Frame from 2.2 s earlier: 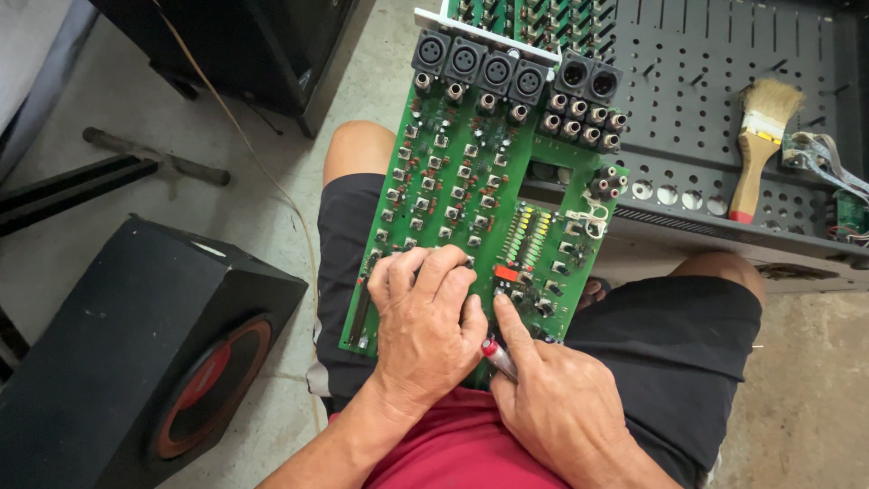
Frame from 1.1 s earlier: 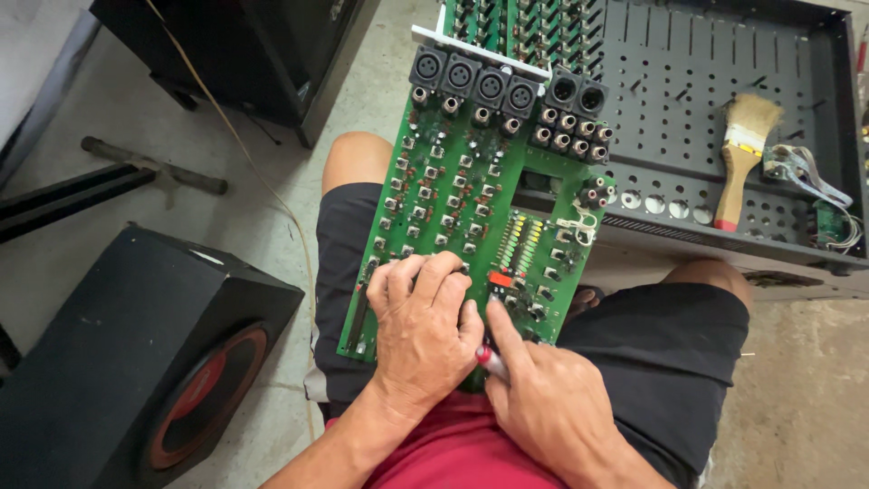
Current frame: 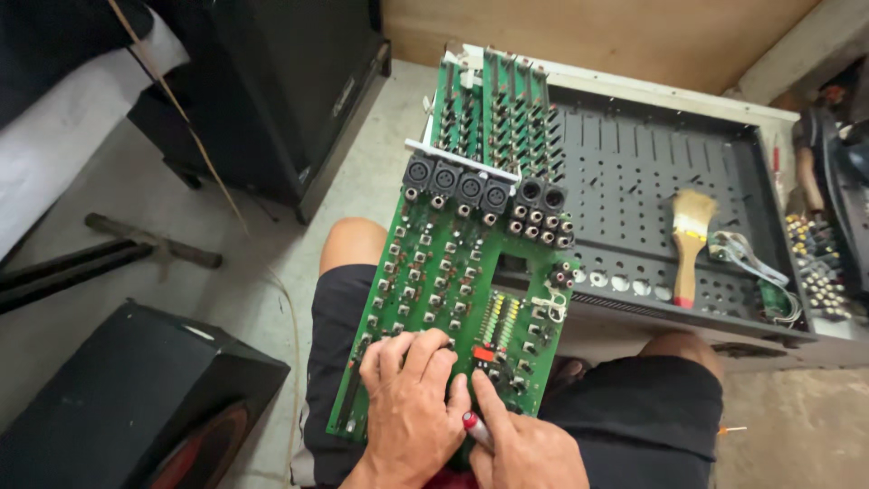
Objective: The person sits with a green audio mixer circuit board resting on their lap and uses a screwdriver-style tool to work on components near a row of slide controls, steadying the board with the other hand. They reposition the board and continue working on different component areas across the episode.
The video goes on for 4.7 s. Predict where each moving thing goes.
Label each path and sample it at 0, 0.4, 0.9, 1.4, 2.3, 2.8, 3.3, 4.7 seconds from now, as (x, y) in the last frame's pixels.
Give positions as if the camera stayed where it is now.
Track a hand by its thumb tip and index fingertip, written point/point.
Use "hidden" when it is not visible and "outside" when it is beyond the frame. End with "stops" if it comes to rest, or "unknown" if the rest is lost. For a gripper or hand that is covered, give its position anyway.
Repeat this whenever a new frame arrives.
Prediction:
clear tester screwdriver with red cap: (481, 432) (484, 437) (486, 442) (489, 451) (488, 451) (495, 470) (665, 336) (673, 351)
green mixer circuit board with black sockets: (455, 310) (455, 316) (459, 319) (463, 323) (470, 327) (471, 335) (519, 346) (563, 373)
left hand: (462, 379)/(451, 355) (469, 391)/(453, 364) (471, 396)/(458, 368) (472, 398)/(459, 372) (476, 403)/(470, 378) (471, 411)/(465, 388) (558, 384)/(557, 354) (652, 352)/(660, 335)
right hand: (483, 441)/(474, 369) (485, 456)/(481, 375) (488, 459)/(483, 379) (488, 465)/(488, 384) (494, 470)/(496, 394) (494, 478)/(490, 416) (629, 323)/(625, 303) (646, 353)/(633, 354)

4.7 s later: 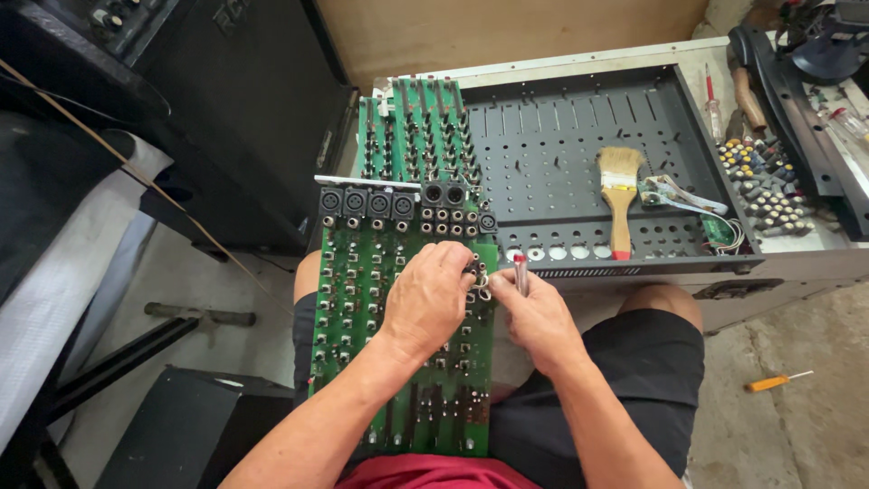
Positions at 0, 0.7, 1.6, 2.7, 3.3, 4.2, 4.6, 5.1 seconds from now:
clear tester screwdriver with red cap: (521, 276) (523, 280) (526, 277) (512, 291) (562, 295) (483, 300) (431, 335) (416, 344)
green mixer circuit board with black sockets: (405, 315) (402, 317) (404, 314) (396, 316) (382, 315) (349, 301) stops
left hand: (469, 277)/(467, 261) (465, 277)/(464, 258) (461, 272)/(460, 242) (455, 280)/(467, 261) (420, 275)/(415, 257) (345, 323)/(335, 308) (351, 321)/(343, 308) (376, 329)/(347, 302)
right hand: (493, 283)/(490, 288) (484, 286)/(497, 291) (498, 277)/(497, 282) (487, 287)/(487, 272) (546, 274)/(525, 274) (475, 299)/(475, 282) (417, 330)/(422, 318) (409, 341)/(401, 325)

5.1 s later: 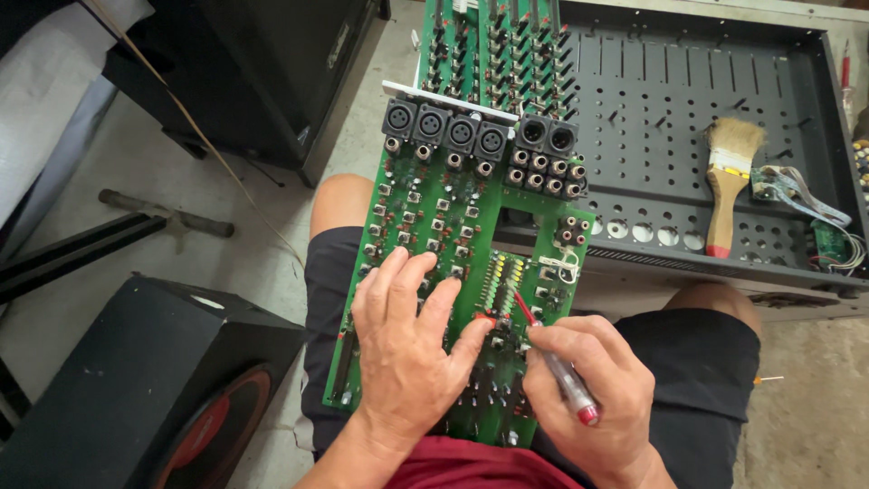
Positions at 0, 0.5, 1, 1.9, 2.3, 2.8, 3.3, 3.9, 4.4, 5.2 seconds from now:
clear tester screwdriver with red cap: (554, 360) (546, 354) (543, 349) (533, 351) (535, 356) (542, 364) (533, 362) (548, 370) (493, 335) (495, 329)
green mixer circuit board with black sockets: (459, 272) (459, 270) (458, 271) (448, 272) (454, 275) (454, 279) (451, 277) (449, 275) (408, 266) (417, 263)
left hand: (484, 323)/(454, 281) (510, 332)/(451, 279) (513, 334)/(450, 279) (509, 335)/(443, 279) (512, 338)/(446, 281) (515, 341)/(447, 285) (508, 336)/(446, 283) (512, 342)/(444, 281) (463, 326)/(412, 275) (454, 313)/(420, 272)
right hand: (535, 350)/(538, 331) (528, 353)/(529, 332) (522, 343)/(534, 314) (515, 342)/(528, 320) (516, 345)/(526, 324) (522, 347)/(535, 331) (511, 344)/(525, 328) (527, 347)/(538, 334) (481, 327)/(482, 299) (478, 319)/(494, 300)

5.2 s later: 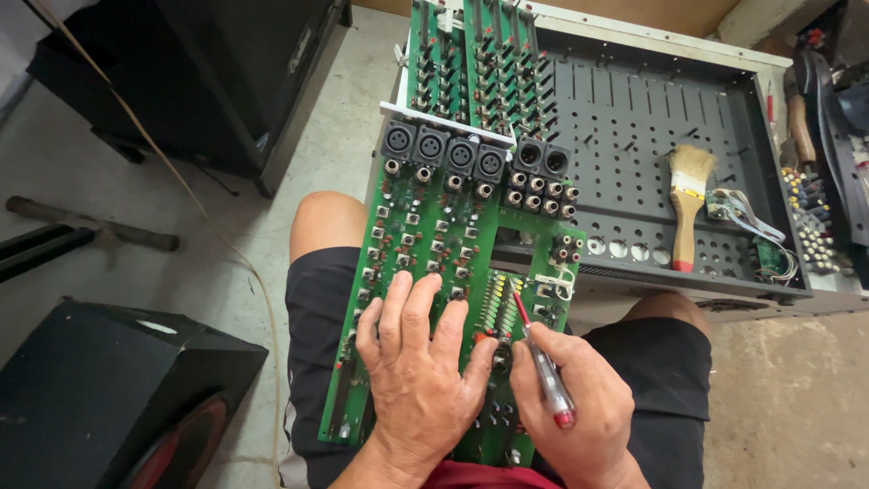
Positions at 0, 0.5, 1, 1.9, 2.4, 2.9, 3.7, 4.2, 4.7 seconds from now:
clear tester screwdriver with red cap: (539, 357) (540, 358) (548, 360) (549, 357) (597, 358) (616, 374) (599, 379) (646, 347) (621, 249)
green mixer circuit board with black sockets: (452, 291) (454, 292) (458, 293) (462, 293) (477, 306) (505, 317) (507, 319) (509, 319) (512, 312)
left hand: (491, 341)/(458, 301) (491, 342)/(461, 305) (497, 343)/(466, 305) (499, 345)/(470, 307) (506, 357)/(476, 315) (531, 369)/(504, 326) (532, 371)/(505, 329) (534, 368)/(507, 329) (536, 363)/(511, 324)
right hand: (518, 347)/(538, 328) (519, 344)/(536, 331) (525, 348)/(543, 334) (527, 343)/(543, 331) (572, 350)/(586, 332) (589, 363)/(606, 348) (574, 368)/(594, 352) (621, 342)/(626, 323) (605, 250)/(604, 264)

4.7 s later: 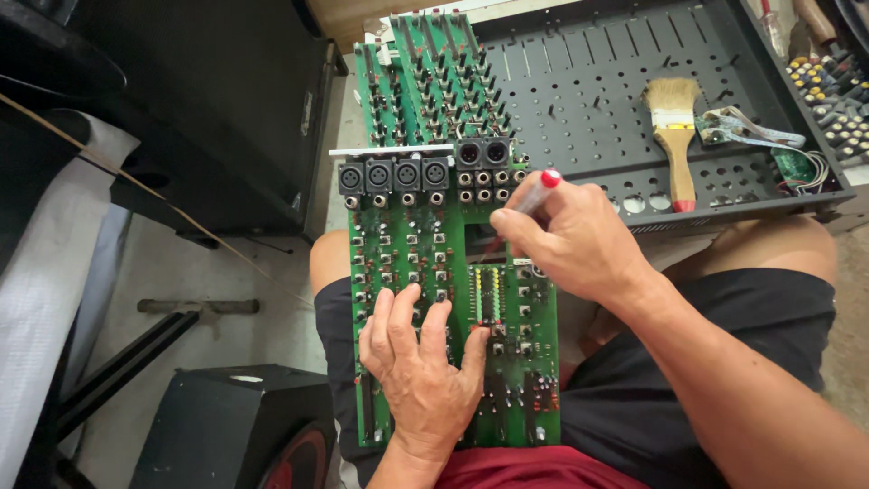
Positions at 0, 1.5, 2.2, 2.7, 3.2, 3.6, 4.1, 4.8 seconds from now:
clear tester screwdriver with red cap: (520, 211) (569, 211) (588, 301) (576, 301) (554, 320) (558, 322) (551, 329) (588, 295)
right hand: (501, 217)/(514, 227) (546, 212)/(547, 214) (562, 294)/(569, 288) (549, 297)/(555, 287) (523, 309)/(537, 298) (527, 310)/(541, 299) (523, 312)/(535, 303) (556, 285)/(567, 280)

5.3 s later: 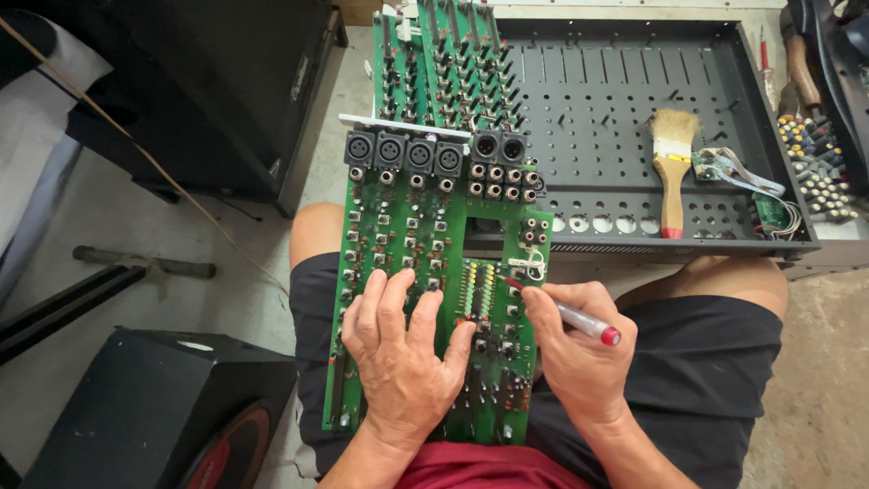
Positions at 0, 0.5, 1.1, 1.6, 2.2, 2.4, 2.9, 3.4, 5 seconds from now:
clear tester screwdriver with red cap: (562, 311) (561, 321) (557, 322) (545, 338) (573, 316) (567, 317) (546, 336) (565, 322) (564, 325)
right hand: (532, 296)/(541, 296) (534, 312)/(542, 300) (527, 309)/(537, 301) (516, 322)/(525, 310) (546, 306)/(552, 302) (538, 306)/(547, 301) (521, 318)/(530, 311) (537, 309)/(547, 306) (530, 311)/(538, 308)

